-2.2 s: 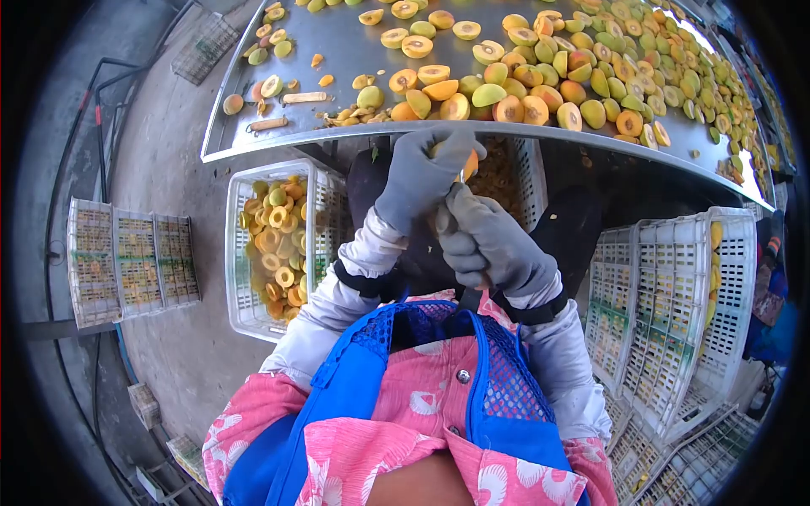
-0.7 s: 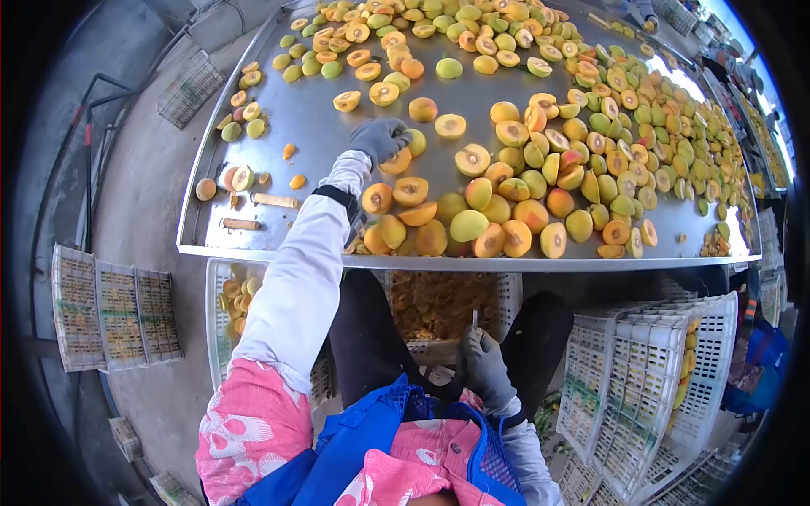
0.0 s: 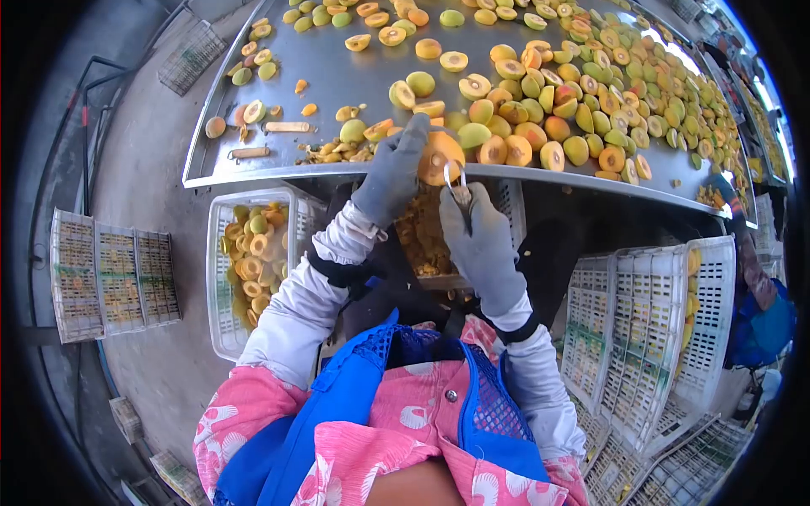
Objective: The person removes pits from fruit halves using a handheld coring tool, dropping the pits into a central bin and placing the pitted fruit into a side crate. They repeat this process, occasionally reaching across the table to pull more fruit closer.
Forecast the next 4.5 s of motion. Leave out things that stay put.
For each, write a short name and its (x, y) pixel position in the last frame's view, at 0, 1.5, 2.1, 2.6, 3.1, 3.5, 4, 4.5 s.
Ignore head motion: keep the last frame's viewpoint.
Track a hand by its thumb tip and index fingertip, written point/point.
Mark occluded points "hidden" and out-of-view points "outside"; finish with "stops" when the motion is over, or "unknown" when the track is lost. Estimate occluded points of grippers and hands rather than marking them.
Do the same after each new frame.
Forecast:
metal loop coring tool: (457, 187) (456, 228) (448, 243) (453, 242) (458, 234) (481, 222) (560, 160) (560, 160)
orange peach half: (439, 158) (460, 209) (457, 221) (463, 226) (284, 244) hidden hidden hidden
left hand: (435, 144)/(440, 134) (437, 181)/(461, 167) (449, 188)/(469, 205) (459, 196)/(477, 209) (286, 236)/(277, 226) (403, 143)/(403, 134) (560, 61)/(559, 51) (538, 107)/(540, 95)
right hand: (444, 203)/(458, 205) (444, 243)/(438, 257) (446, 242)/(440, 272) (456, 243)/(445, 282) (452, 243)/(441, 272) (474, 235)/(488, 240) (547, 163)/(550, 164) (548, 165)/(546, 167)

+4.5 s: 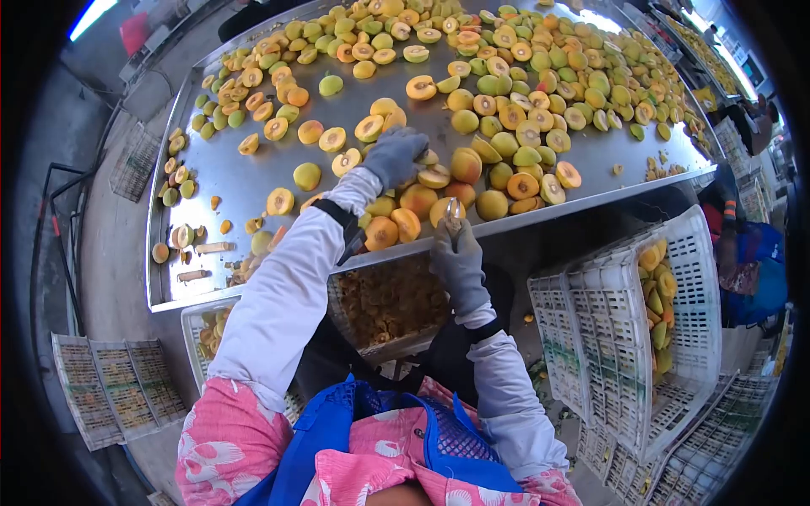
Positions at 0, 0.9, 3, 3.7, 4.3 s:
metal loop coring tool: (453, 218) (373, 310) (364, 313) (317, 313) (265, 224)
tool with pale wooden handle: (215, 247) (215, 247) (215, 247) (210, 241) (223, 270)
yellow peach half: (427, 159) (351, 306) hidden hidden hidden
left hand: (421, 162)/(421, 148) (324, 292)/(359, 268) (216, 335)/(214, 330) (205, 252)/(202, 248) (256, 208)/(247, 202)
right hand: (439, 229)/(440, 230) (365, 326)/(371, 320) (360, 322)/(377, 319) (315, 313)/(337, 308) (262, 236)/(274, 245)

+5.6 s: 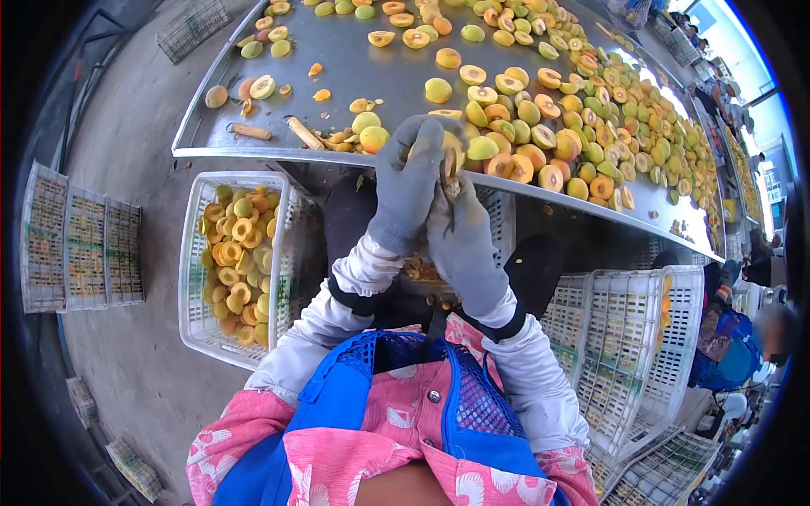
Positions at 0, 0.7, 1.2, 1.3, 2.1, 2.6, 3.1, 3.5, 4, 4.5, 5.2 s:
metal loop coring tool: (451, 177) (468, 198) (481, 220) (486, 220) (466, 234) (450, 232) (468, 220) (433, 223) (427, 157) (358, 78) (365, 133)
yellow peach half: (449, 148) (463, 170) (476, 179) (477, 177) (479, 211) (420, 203) hidden hidden hidden hidden hidden
pale yellow-green peach half: (262, 86) (262, 86) (262, 86) (262, 86) (262, 86) (262, 86) (262, 86) (262, 86) (262, 86) (262, 86) (344, 107)
left hand: (432, 125)/(455, 129) (446, 151)/(475, 152) (494, 158)/(503, 171) (491, 156)/(503, 171) (492, 183)/(501, 215) (405, 175)/(425, 179) (238, 278)/(235, 287) (249, 303)/(244, 299) (302, 164)/(297, 147) (303, 108)/(299, 107) (354, 110)/(348, 85)
right hand: (433, 194)/(440, 182) (448, 220)/(463, 201) (452, 230)/(454, 233) (463, 224)/(457, 232) (480, 226)/(470, 264) (447, 239)/(439, 261) (457, 224)/(472, 223) (427, 239)/(443, 237) (422, 165)/(425, 178) (353, 80)/(355, 96) (355, 154)/(358, 158)

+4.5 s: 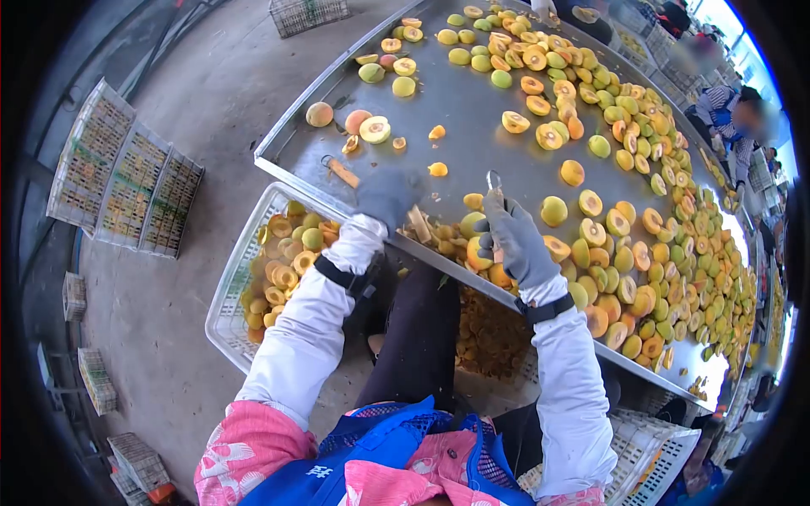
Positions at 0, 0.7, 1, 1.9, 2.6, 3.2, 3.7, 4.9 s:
metal loop coring tool: (495, 192) (491, 288) (539, 353) (575, 442) (540, 388) (546, 378) (580, 376) (580, 414)
pale yellow-green peach half: (375, 129) (483, 256) (546, 352) (590, 444) (413, 333) hidden hidden hidden
orange peach half: hidden hidden hidden hidden (591, 347) (593, 324) (605, 392) (596, 428)
left hand: (418, 188)/(414, 181) (490, 261)/(492, 219) (541, 326)/(559, 309) (606, 419)/(613, 410) (399, 308)/(411, 296) (586, 317)/(592, 302) (597, 356)/(607, 349) (596, 381)/(604, 379)
right hand: (490, 196)/(482, 208) (474, 310)/(473, 306) (519, 370)/(528, 362) (564, 444)/(535, 461) (537, 392)/(514, 409) (541, 379)/(550, 383) (563, 387)/(553, 387) (577, 418)/(545, 441)

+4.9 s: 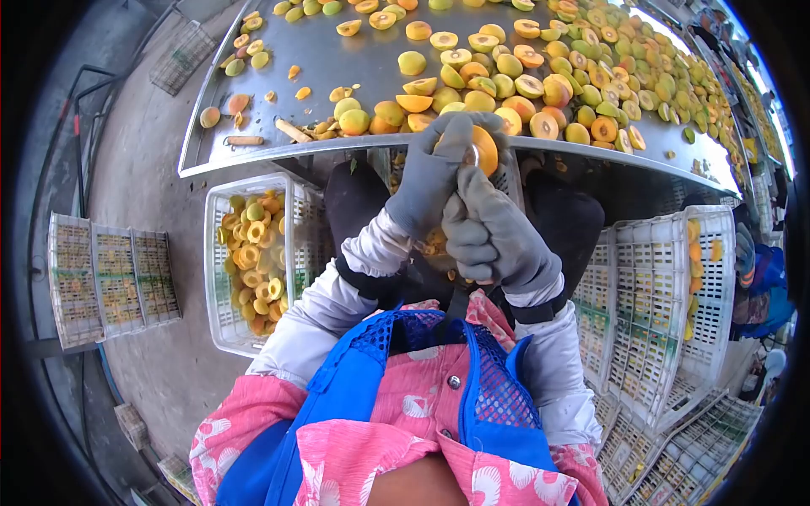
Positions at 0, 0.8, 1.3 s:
metal loop coring tool: (472, 161) (339, 96) (287, 66)
left hand: (456, 117)/(486, 123) (271, 296)/(263, 303) (240, 245)/(243, 243)
right hand: (475, 168)/(460, 216) (334, 115)/(345, 107) (277, 75)/(288, 61)

